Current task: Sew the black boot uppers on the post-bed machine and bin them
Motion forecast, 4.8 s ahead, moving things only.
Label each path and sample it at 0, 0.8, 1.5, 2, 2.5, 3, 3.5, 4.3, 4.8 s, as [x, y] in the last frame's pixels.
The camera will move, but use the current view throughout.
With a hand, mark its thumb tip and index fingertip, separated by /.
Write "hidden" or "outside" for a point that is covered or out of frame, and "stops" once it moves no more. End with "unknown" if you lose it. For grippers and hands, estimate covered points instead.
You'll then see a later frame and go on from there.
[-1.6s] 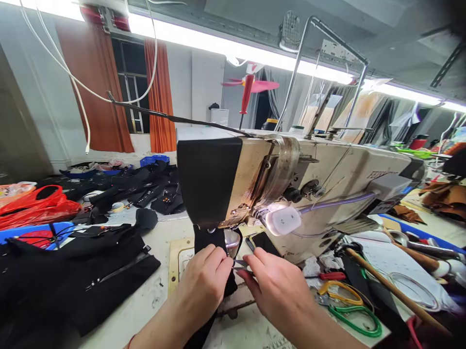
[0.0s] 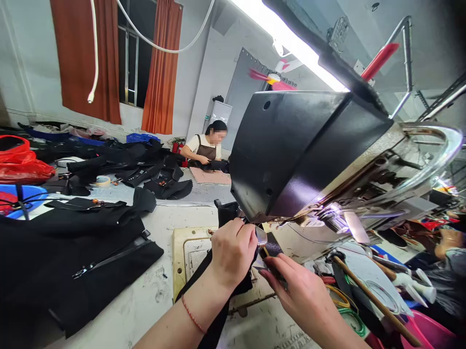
black boot upper with zipper: [222, 301] [227, 295] [236, 285] [237, 285] [236, 284] [236, 284] [238, 285] [238, 283] [244, 280]
small thread snips: [271, 269] [273, 262] [281, 247] [282, 250] [280, 247] [280, 248] [278, 248] [269, 242] [292, 263]
left hand: [246, 227]/[251, 238] [247, 228]/[251, 239] [249, 228]/[254, 236] [248, 227]/[253, 236] [249, 228]/[253, 237] [249, 228]/[253, 236] [250, 228]/[253, 237] [253, 230]/[255, 233] [241, 222]/[246, 220]
right hand: [265, 268]/[266, 267] [271, 261]/[270, 260] [271, 236]/[262, 229] [275, 242]/[266, 234] [274, 238]/[265, 232] [273, 238]/[265, 232] [273, 239]/[264, 230] [266, 233]/[259, 232] [281, 251]/[274, 256]

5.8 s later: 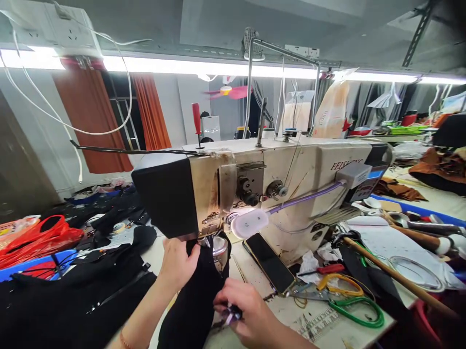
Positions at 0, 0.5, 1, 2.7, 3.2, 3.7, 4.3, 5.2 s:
black boot upper with zipper: [195, 301] [206, 305] [213, 302] [219, 305] [213, 311] [211, 311] [209, 309] hidden
small thread snips: [229, 315] [255, 260] [245, 241] hidden hidden hidden hidden hidden
oil bottle with red nozzle: hidden hidden hidden hidden hidden [281, 254] [259, 247] [364, 273]
metal bobbin cover cap: [219, 246] [219, 246] [234, 246] [235, 255] stops
left hand: [195, 243]/[197, 238] [193, 262]/[192, 264] [198, 260]/[198, 262] [204, 258]/[192, 250] [202, 262]/[193, 259] [200, 264]/[199, 269] [198, 263]/[199, 267] unknown
right hand: [221, 305]/[216, 309] [242, 255]/[232, 253] [230, 254]/[224, 231] unknown

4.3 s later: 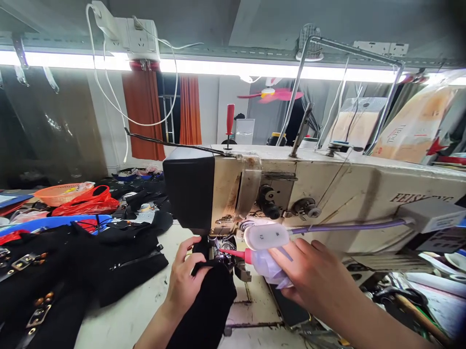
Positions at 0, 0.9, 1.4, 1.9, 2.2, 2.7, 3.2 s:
black boot upper with zipper: [206, 305] hidden hidden [215, 305] [211, 305] [206, 306] [207, 294]
small thread snips: hidden hidden hidden hidden [262, 292] [260, 270] hidden
oil bottle with red nozzle: [271, 265] [416, 348] hidden hidden hidden hidden hidden
metal bobbin cover cap: [242, 271] [242, 271] [242, 271] [242, 271] [242, 271] [236, 250] [233, 250]
right hand: [289, 271]/[279, 260] outside/[399, 314] unknown

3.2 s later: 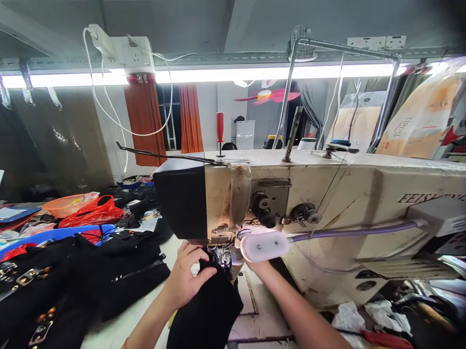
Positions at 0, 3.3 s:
black boot upper with zipper: [208, 308] [207, 293]
left hand: [212, 264]/[208, 264] [214, 247]/[220, 244]
right hand: [235, 231]/[235, 229] [227, 261]/[225, 266]

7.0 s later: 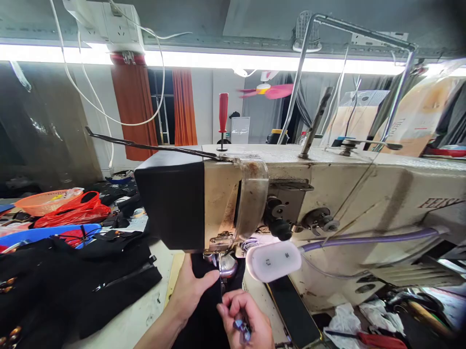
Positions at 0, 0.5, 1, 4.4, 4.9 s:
black boot upper with zipper: [208, 310] [207, 311] [209, 308] [208, 291] [203, 289]
small thread snips: [242, 328] [239, 309] hidden hidden hidden
left hand: [216, 269]/[206, 247] [217, 272]/[206, 244] [216, 275]/[207, 245] [201, 264]/[211, 267] [197, 250]/[203, 251]
right hand: [221, 304]/[228, 320] [222, 290]/[229, 303] [243, 255]/[247, 245] unknown

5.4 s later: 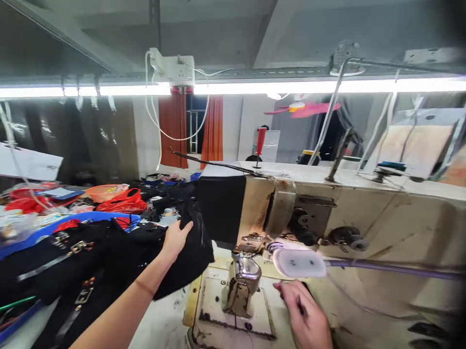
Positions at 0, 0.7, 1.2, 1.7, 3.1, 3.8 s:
black boot upper with zipper: [196, 316] outside outside outside outside outside
small thread snips: [302, 310] outside outside outside outside outside
right hand: [278, 281]/[272, 284] outside outside outside outside outside

